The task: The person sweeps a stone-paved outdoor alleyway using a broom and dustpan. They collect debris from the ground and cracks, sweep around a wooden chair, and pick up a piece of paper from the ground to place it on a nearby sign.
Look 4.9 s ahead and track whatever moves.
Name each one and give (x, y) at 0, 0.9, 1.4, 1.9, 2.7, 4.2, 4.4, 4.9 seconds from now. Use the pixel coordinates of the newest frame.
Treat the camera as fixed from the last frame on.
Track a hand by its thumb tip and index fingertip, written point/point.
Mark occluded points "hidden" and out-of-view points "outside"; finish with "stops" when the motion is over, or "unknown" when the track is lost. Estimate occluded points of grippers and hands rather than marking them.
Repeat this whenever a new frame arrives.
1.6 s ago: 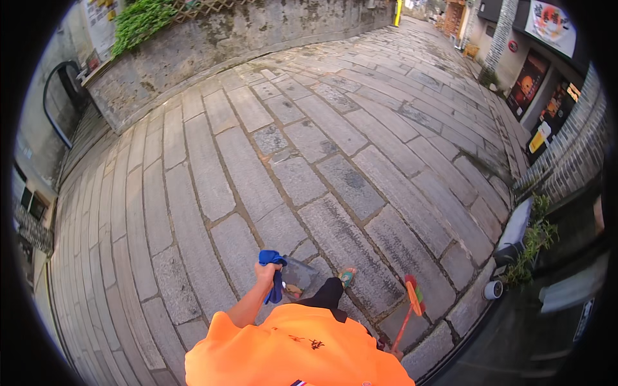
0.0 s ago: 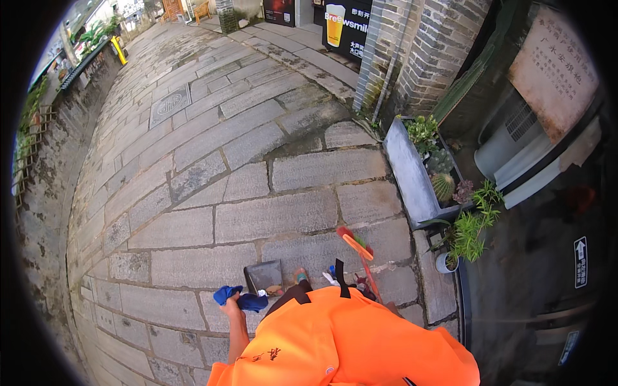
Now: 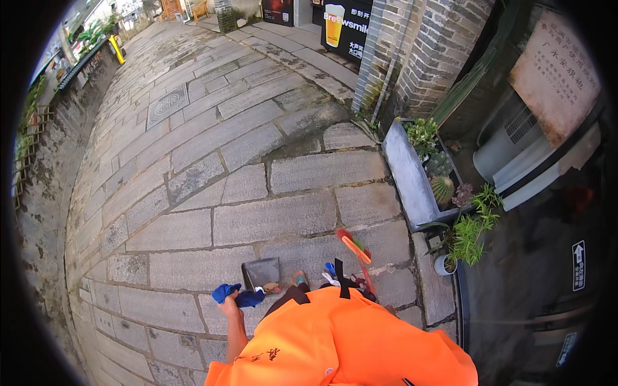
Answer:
orange broom with long handle: (364, 269) (346, 129) (348, 112) (359, 96) (363, 93) (353, 80) (362, 81) (361, 78)
dark long-handled dustpan: (262, 276) (261, 126) (297, 86) (322, 74) (332, 67) (323, 64) stops
blue cloth: (237, 295) (237, 136) (273, 87) (296, 69) (309, 58) stops
left hand: (236, 290)/(227, 286) (237, 135)/(232, 129) (275, 88)/(272, 84) (296, 69)/(295, 66) (308, 57)/(307, 54) (303, 58)/(302, 56) (307, 57)/(305, 54) (309, 57)/(307, 55)
right hand: (382, 304)/(386, 307) (352, 160)/(353, 161) (349, 135)/(350, 137) (362, 110)/(364, 111) (372, 106)/(372, 108) (359, 85)/(360, 88) (367, 86)/(368, 89) (368, 83)/(368, 86)

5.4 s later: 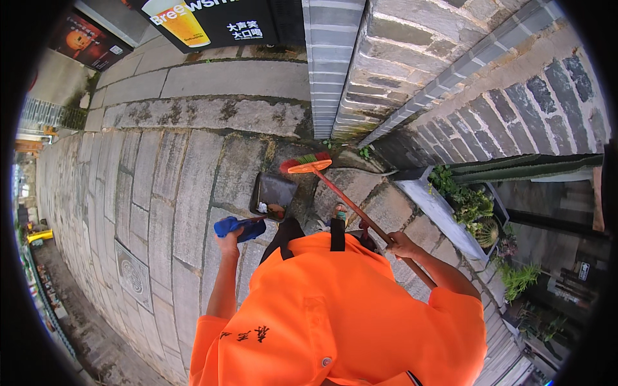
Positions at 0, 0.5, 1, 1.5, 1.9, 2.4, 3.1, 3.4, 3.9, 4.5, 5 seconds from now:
orange broom with long handle: (352, 206) (354, 192) (336, 196) (259, 170) (232, 176) (221, 116) (189, 90) (216, 64) (212, 64) (231, 61) (176, 75)
dark long-handled dustpan: (273, 197) (278, 194) (257, 200) (220, 191) (207, 190) (186, 170) (132, 121) (128, 127) (134, 103) (144, 77) (135, 87)
blue cloth: (238, 228) (240, 227) (233, 228) (211, 209) (201, 207) (166, 219) (117, 183) (107, 172) (104, 138) (112, 105) (111, 107)
left hand: (242, 228)/(232, 220) (243, 231)/(234, 221) (235, 230)/(228, 223) (216, 211)/(209, 206) (205, 208)/(199, 204) (167, 223)/(160, 220) (111, 188)/(108, 190) (106, 173)/(102, 172) (101, 139)/(99, 139) (108, 110)/(108, 105) (111, 109)/(112, 103)
right hand: (389, 247)/(389, 246) (371, 219)/(374, 218) (376, 238)/(372, 234) (287, 193)/(288, 193) (272, 206)/(272, 202) (251, 135)/(253, 134) (199, 103)/(200, 105) (218, 82)/(218, 82) (204, 88)/(206, 88) (223, 78)/(221, 79) (167, 102)/(171, 101)

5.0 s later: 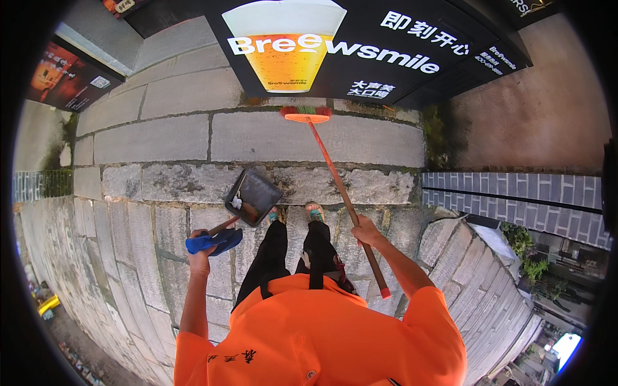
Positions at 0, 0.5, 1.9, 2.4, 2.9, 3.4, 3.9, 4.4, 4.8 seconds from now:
orange broom with long handle: (336, 177) (345, 160) (317, 174) (309, 200) (425, 188) (449, 208) (409, 218) (437, 211) (406, 212)
dark long-handled dustpan: (253, 197) (254, 162) (245, 160) (247, 166) (287, 170) (355, 179) (382, 169) (386, 158) (382, 154)
blue cloth: (213, 242) (219, 187) (210, 173) (211, 180) (242, 184) (312, 182) (365, 158) (369, 147) (361, 147)
left hand: (216, 247)/(207, 233) (226, 186)/(217, 179) (212, 173)/(202, 165) (213, 179)/(202, 173) (244, 185)/(238, 174) (315, 184)/(310, 169) (367, 158)/(362, 148) (372, 147)/(370, 139) (361, 147)/(359, 136)
right hand: (355, 227)/(357, 224) (353, 204)/(355, 204) (331, 233)/(336, 229) (362, 284)/(363, 278) (422, 224)/(424, 228) (447, 244)/(446, 249) (421, 288)/(423, 287) (428, 256)/(426, 259) (426, 301)/(429, 301)

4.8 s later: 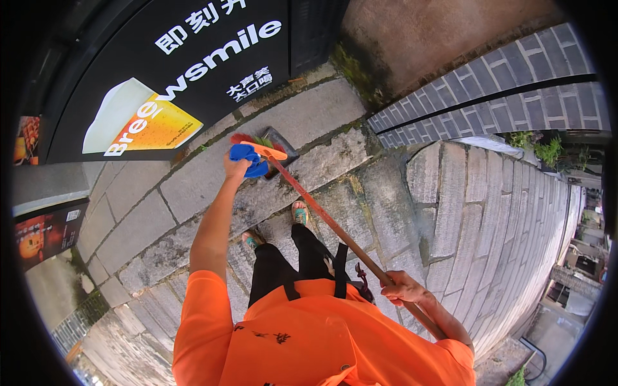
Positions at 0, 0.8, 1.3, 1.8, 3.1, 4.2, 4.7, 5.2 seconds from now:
orange broom with long handle: (314, 205) (280, 245) (284, 177) (199, 232) (152, 190) (134, 250) (108, 207) (107, 252)
dark long-handled dustpan: (274, 150) (236, 189) (196, 227) (165, 236) (148, 226) (125, 227) (121, 239) (120, 246)
blue cloth: (248, 159) (219, 206) (183, 253) (160, 250) (151, 247) (129, 240) (124, 252) (121, 256)
left hand: (247, 159)/(241, 151) (220, 208)/(216, 199) (186, 252)/(178, 246) (162, 251)/(157, 250) (153, 247)/(148, 245) (131, 241)/(127, 237) (126, 251)/(122, 249) (123, 256)/(120, 255)
right hand: (383, 292)/(388, 290) (363, 315)/(367, 311) (316, 218)/(318, 219) (249, 274)/(251, 267) (192, 208)/(192, 202) (151, 294)/(151, 288) (124, 232)/(125, 228) (110, 270)/(110, 266)

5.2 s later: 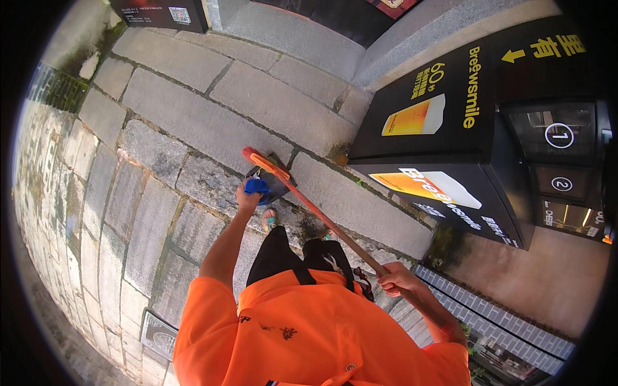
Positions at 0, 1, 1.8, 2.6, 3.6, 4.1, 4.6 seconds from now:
orange broom with long handle: (320, 214) (315, 78) (185, 11) (96, 12) outside hidden hidden
dark long-handled dustpan: (271, 181) (195, 157) (123, 110) (91, 99) (68, 62) (66, 62) (63, 69)
blue cloth: (256, 187) (180, 197) (113, 150) (78, 125) (56, 81) (54, 82) (51, 87)
left hand: (260, 192)/(254, 183) (173, 196)/(164, 197) (112, 150)/(106, 155) (75, 126)/(72, 131) (55, 82)/(52, 85) (53, 82)/(50, 86) (50, 88)/(47, 92)
right hand: (380, 278)/(382, 276) (307, 72)/(307, 73) (184, 13)/(183, 11) (95, 12)/(94, 11) unknown

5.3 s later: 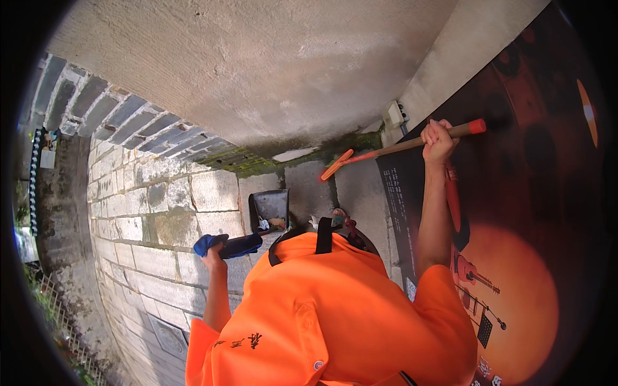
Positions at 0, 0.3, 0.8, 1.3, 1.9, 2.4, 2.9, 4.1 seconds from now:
orange broom with long handle: (396, 149) (389, 160) (359, 168) (321, 212) (329, 221) (281, 223) (316, 245) (242, 236)
dark long-handled dustpan: (269, 210) (266, 205) (258, 203) (246, 193) (246, 189) (248, 184) (238, 185) (223, 195)
blue cloth: (226, 245) (225, 238) (221, 235) (216, 215) (222, 200) (230, 189) (216, 191) (200, 195)
left hand: (221, 245)/(212, 238) (222, 239)/(214, 231) (219, 236)/(214, 229) (218, 218)/(214, 210) (225, 204)/(223, 197) (232, 193)/(230, 185) (219, 195)/(218, 189) (201, 198)/(201, 190)
right hand: (435, 120)/(441, 135) (444, 133)/(451, 148) (358, 176)/(368, 172) (325, 268)/(324, 258) (322, 242)/(324, 246) (280, 267)/(283, 268) (299, 281)/(301, 283) (248, 284)/(252, 285)

